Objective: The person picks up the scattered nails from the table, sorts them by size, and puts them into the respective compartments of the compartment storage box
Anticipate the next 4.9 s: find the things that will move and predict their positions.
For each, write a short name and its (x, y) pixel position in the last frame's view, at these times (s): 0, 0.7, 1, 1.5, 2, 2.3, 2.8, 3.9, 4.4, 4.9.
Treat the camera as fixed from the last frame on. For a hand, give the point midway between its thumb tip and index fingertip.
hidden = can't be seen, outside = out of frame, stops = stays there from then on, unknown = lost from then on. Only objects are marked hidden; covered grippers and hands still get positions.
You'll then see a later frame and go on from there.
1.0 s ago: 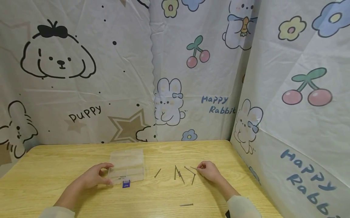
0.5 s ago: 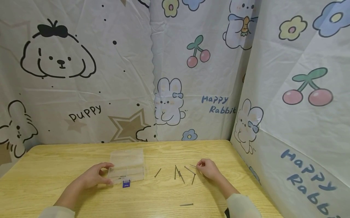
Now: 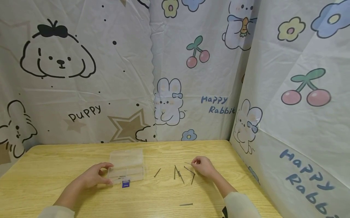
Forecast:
metal nail: (189, 163) (176, 162) (172, 163) (162, 164) (155, 166) (149, 167) (139, 171) (132, 174) stops
right hand: (191, 163) (179, 161) (175, 162) (165, 163) (159, 165) (153, 167) (144, 170) (137, 172) stops

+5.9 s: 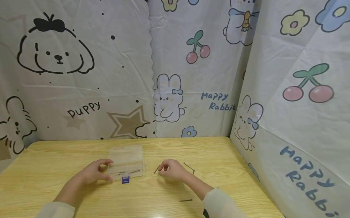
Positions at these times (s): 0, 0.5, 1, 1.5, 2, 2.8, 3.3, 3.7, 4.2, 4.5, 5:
metal nail: (186, 200) (186, 200) (186, 200) (186, 200) (186, 201) (185, 200) (184, 198) (181, 191) (175, 184) (170, 181) (159, 175)
right hand: (159, 171) (169, 178) (180, 189) (188, 197) (191, 197) (190, 196) (188, 194) (185, 188) (179, 181) (174, 178) (165, 173)

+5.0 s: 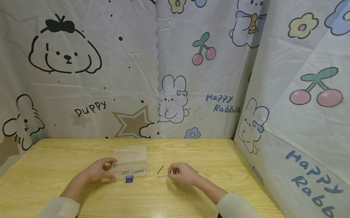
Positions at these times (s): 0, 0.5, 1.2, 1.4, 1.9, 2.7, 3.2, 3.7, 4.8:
metal nail: (163, 176) (152, 171) (138, 168) (136, 168) (137, 169) (138, 170) hidden hidden hidden
right hand: (168, 173) (159, 168) (145, 166) (142, 166) (142, 166) (144, 165) (155, 163) (167, 165) (195, 169)

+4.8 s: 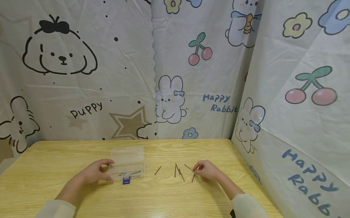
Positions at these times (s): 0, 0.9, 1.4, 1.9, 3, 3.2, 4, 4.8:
metal nail: (193, 177) (190, 176) (185, 171) (174, 169) (150, 167) (148, 167) (137, 169) (135, 170)
right hand: (193, 169) (194, 175) (190, 170) (178, 167) (156, 166) (154, 165) (144, 168) (141, 169)

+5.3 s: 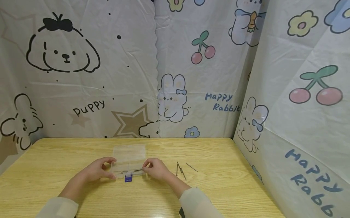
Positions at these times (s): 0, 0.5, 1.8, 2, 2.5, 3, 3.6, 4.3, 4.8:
metal nail: (159, 169) (159, 169) (159, 169) (160, 169) (159, 169) (160, 166) (159, 164) (150, 163) (142, 165)
right hand: (143, 167) (143, 167) (164, 163) (163, 164) (163, 165) (165, 165) (164, 163) (155, 163) (147, 165)

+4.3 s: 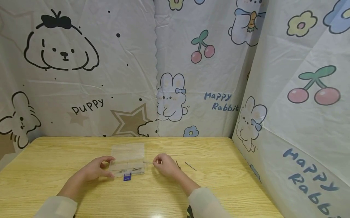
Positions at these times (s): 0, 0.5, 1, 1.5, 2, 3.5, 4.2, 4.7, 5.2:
metal nail: (149, 162) (141, 164) (135, 166) (135, 167) (135, 168) hidden hidden hidden hidden
right hand: (154, 162) (146, 164) (142, 166) (142, 166) (141, 166) (153, 162) (173, 160) (186, 161) (192, 165)

